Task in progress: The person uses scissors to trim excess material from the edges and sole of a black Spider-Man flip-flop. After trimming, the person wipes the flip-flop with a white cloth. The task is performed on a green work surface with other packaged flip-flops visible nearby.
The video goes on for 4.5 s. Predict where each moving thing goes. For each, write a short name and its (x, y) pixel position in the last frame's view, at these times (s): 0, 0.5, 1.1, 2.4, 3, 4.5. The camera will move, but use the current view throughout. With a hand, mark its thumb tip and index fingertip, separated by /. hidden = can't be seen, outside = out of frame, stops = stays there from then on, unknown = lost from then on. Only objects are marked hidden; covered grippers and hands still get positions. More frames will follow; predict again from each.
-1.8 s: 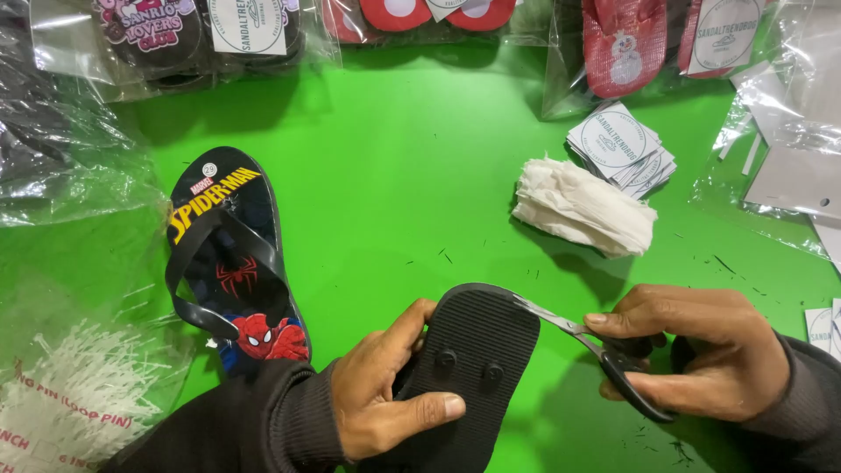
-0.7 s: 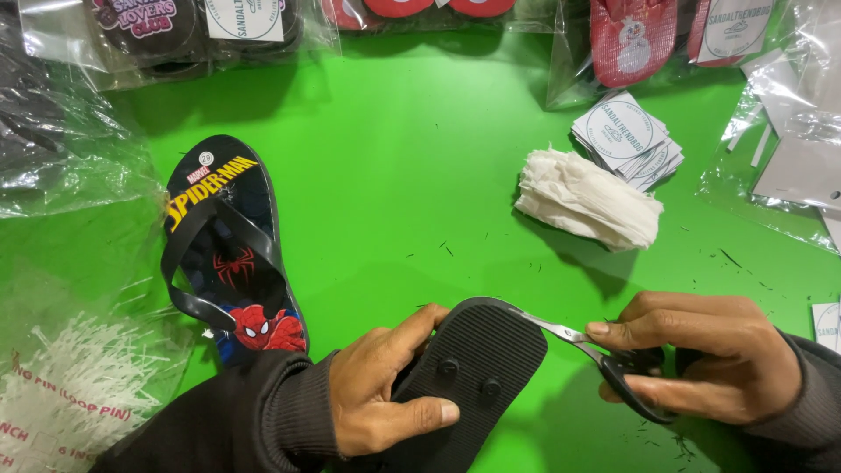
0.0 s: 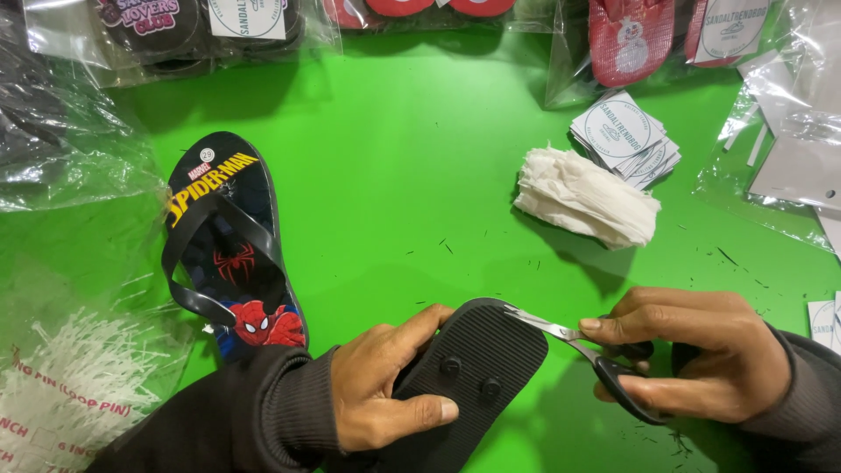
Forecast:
black Spider-Man flip-flop: (442, 414) (435, 420) (427, 417) (421, 430) (418, 438) (421, 442)
black-handled scissors: (589, 351) (585, 352) (590, 350) (591, 359) (595, 367) (600, 377)
left hand: (454, 408)/(471, 337) (451, 417)/(489, 332) (445, 415)/(492, 327) (438, 434)/(502, 340) (439, 439)/(504, 348) (444, 444)/(508, 366)
right hand: (609, 392)/(587, 333) (605, 390)/(579, 330) (610, 385)/(583, 334) (630, 392)/(592, 344) (637, 403)/(589, 353) (637, 414)/(594, 364)

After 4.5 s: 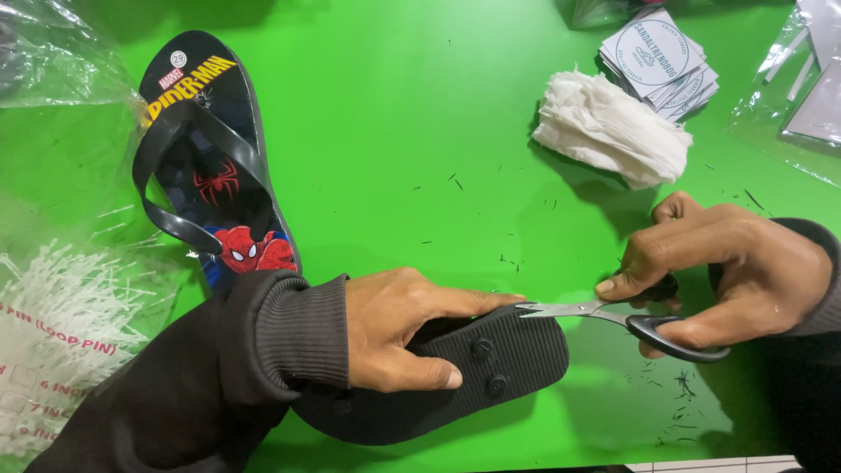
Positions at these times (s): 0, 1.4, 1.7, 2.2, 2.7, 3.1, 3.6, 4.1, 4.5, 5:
black Spider-Man flip-flop: (431, 376) (470, 357) (516, 221) (410, 165) (387, 172) (388, 171) (390, 172) (396, 174) stops
black-handled scissors: (618, 315) (590, 300) (739, 173) (622, 236) (619, 247) (617, 251) (621, 257) (608, 254) stops
left hand: (456, 377)/(523, 302) (487, 359)/(521, 297) (430, 279)/(381, 47) (416, 216)/(412, 180) (383, 226)/(383, 179) (388, 224)/(385, 174) (386, 220)/(387, 172) (391, 222)/(394, 177) (395, 224)/(400, 194) (401, 220)/(406, 176)
right hand: (656, 350)/(612, 303) (596, 332)/(581, 241) (700, 261)/(754, 138) (624, 269)/(637, 217) (626, 269)/(643, 229) (626, 267)/(638, 235) (631, 271)/(635, 241) (615, 273)/(622, 241) (622, 277)/(625, 241) (612, 275)/(617, 247)

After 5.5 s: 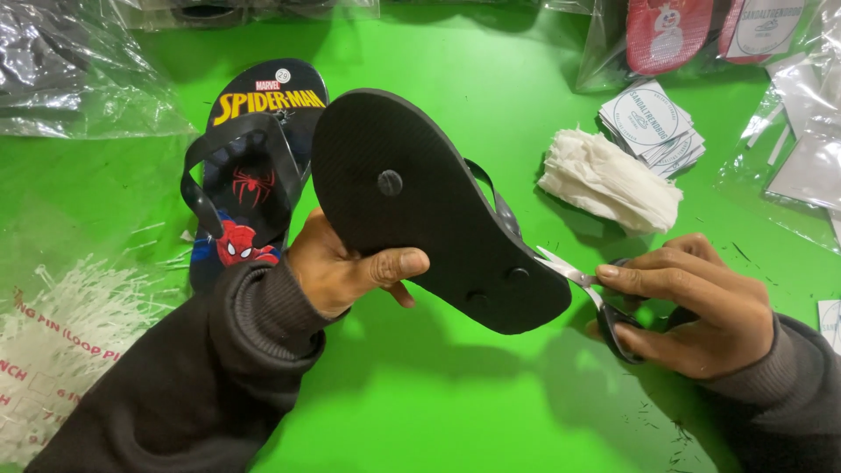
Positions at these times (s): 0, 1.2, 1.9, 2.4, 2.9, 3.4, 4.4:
black Spider-Man flip-flop: (434, 214) (452, 267) (441, 219) (418, 199) (433, 193) stops
black-handled scissors: (595, 289) (593, 289) (596, 297) (577, 287) (556, 292) (549, 292) (560, 311)
left hand: (424, 261)/(431, 226) (438, 294)/(444, 198) (395, 242)/(390, 166) (389, 217)/(331, 157) (483, 302)/(476, 204) (479, 294)/(473, 200) (482, 295)/(472, 197)
right hand: (602, 319)/(610, 279) (604, 321)/(609, 276) (604, 328)/(611, 281) (589, 313)/(588, 278) (581, 315)/(569, 284) (561, 312)/(552, 288) (570, 355)/(546, 294)

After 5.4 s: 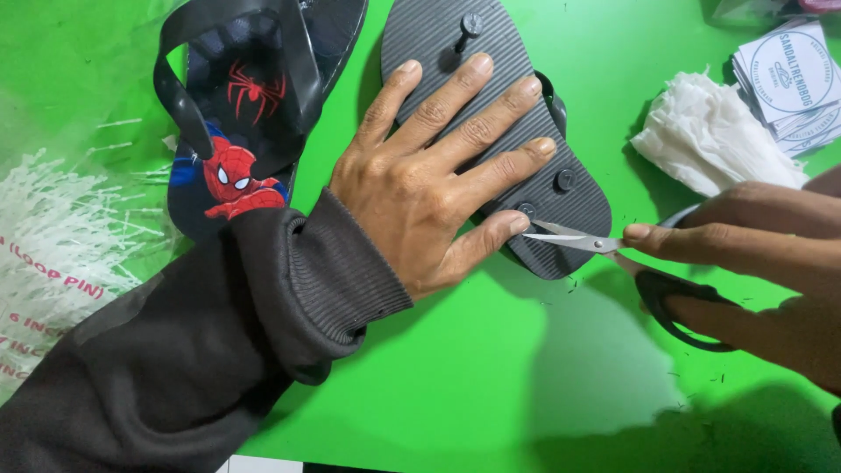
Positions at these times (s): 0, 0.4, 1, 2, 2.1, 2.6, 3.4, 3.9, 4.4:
black-handled scissors: (626, 252) (636, 234) (631, 239) (632, 265) (629, 267) (630, 263) (648, 229) (621, 259) (634, 262)
left hand: (534, 217)/(547, 140) (530, 215)/(549, 141) (521, 207)/(546, 141) (522, 206)/(545, 143) (523, 209)/(546, 143) (526, 225)/(547, 139) (541, 236)/(517, 213) (557, 217)/(556, 196) (562, 208)/(562, 189)
right hand: (659, 302)/(624, 235) (669, 267)/(611, 211) (665, 275)/(630, 235) (647, 307)/(597, 240) (645, 305)/(593, 241) (649, 299)/(632, 247) (665, 263)/(659, 211) (643, 290)/(629, 243) (667, 294)/(636, 241)

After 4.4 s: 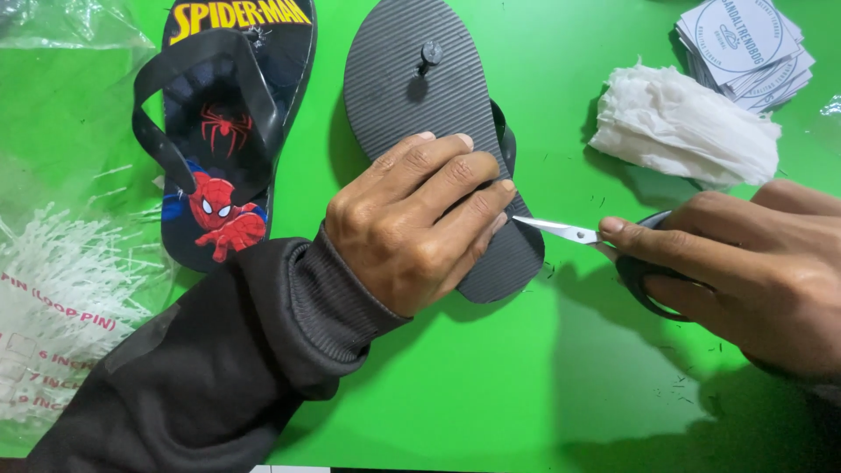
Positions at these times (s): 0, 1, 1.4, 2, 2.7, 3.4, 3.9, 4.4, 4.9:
black Spider-Man flip-flop: (444, 147) (438, 146) (436, 146) (436, 144) (464, 149) (472, 216) (457, 248) (449, 256) (463, 253)
black-handled scissors: (606, 243) (599, 245) (595, 231) (596, 247) (643, 200) (634, 193) (636, 186) (642, 191) (638, 193)
left hand: (506, 200)/(509, 182) (485, 217)/(510, 182) (494, 197)/(503, 192) (491, 196)/(502, 191) (533, 82)/outside (460, 57)/outside (432, 126)/(440, 44) (434, 121)/(467, 94) (496, 234)/(494, 162)
right hand: (644, 271)/(603, 223) (625, 281)/(587, 228) (625, 249)/(589, 213) (624, 296)/(591, 222) (654, 230)/(664, 182) (647, 224)/(658, 174) (651, 222)/(659, 167) stops

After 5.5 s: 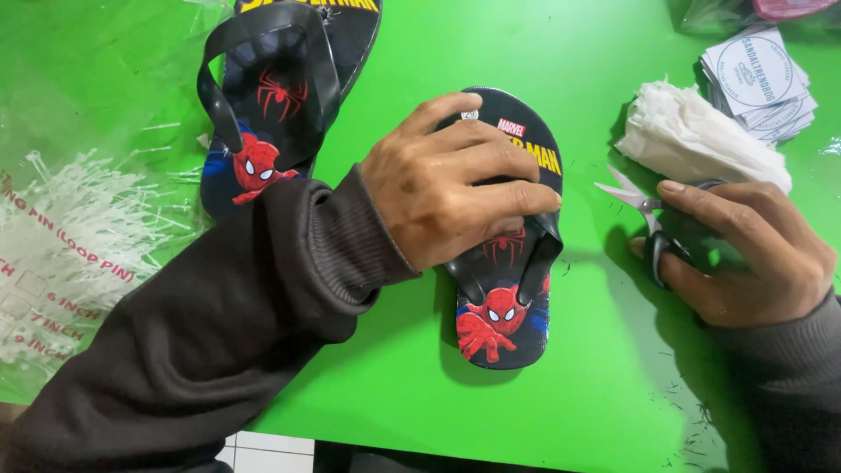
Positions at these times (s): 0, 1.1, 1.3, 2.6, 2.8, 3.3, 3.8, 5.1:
black Spider-Man flip-flop: (505, 234) (507, 236) (501, 235) (536, 224) (535, 224) (532, 226) (473, 192) (483, 191)
black-handled scissors: (657, 214) (663, 215) (662, 212) (575, 337) (574, 345) (572, 345) (607, 296) (676, 253)
left hand: (532, 208)/(545, 198) (531, 182)/(520, 170) (535, 186)/(523, 177) (487, 193)/(482, 182) (484, 191)/(484, 186) (486, 188)/(474, 191) (440, 126)/(446, 128) (552, 257)/(571, 244)
right hand: (667, 237)/(674, 191) (642, 245)/(675, 191) (641, 243)/(676, 189) (602, 352)/(570, 308) (595, 353)/(569, 314) (596, 355)/(566, 315) (600, 296)/(618, 263) (673, 277)/(693, 236)

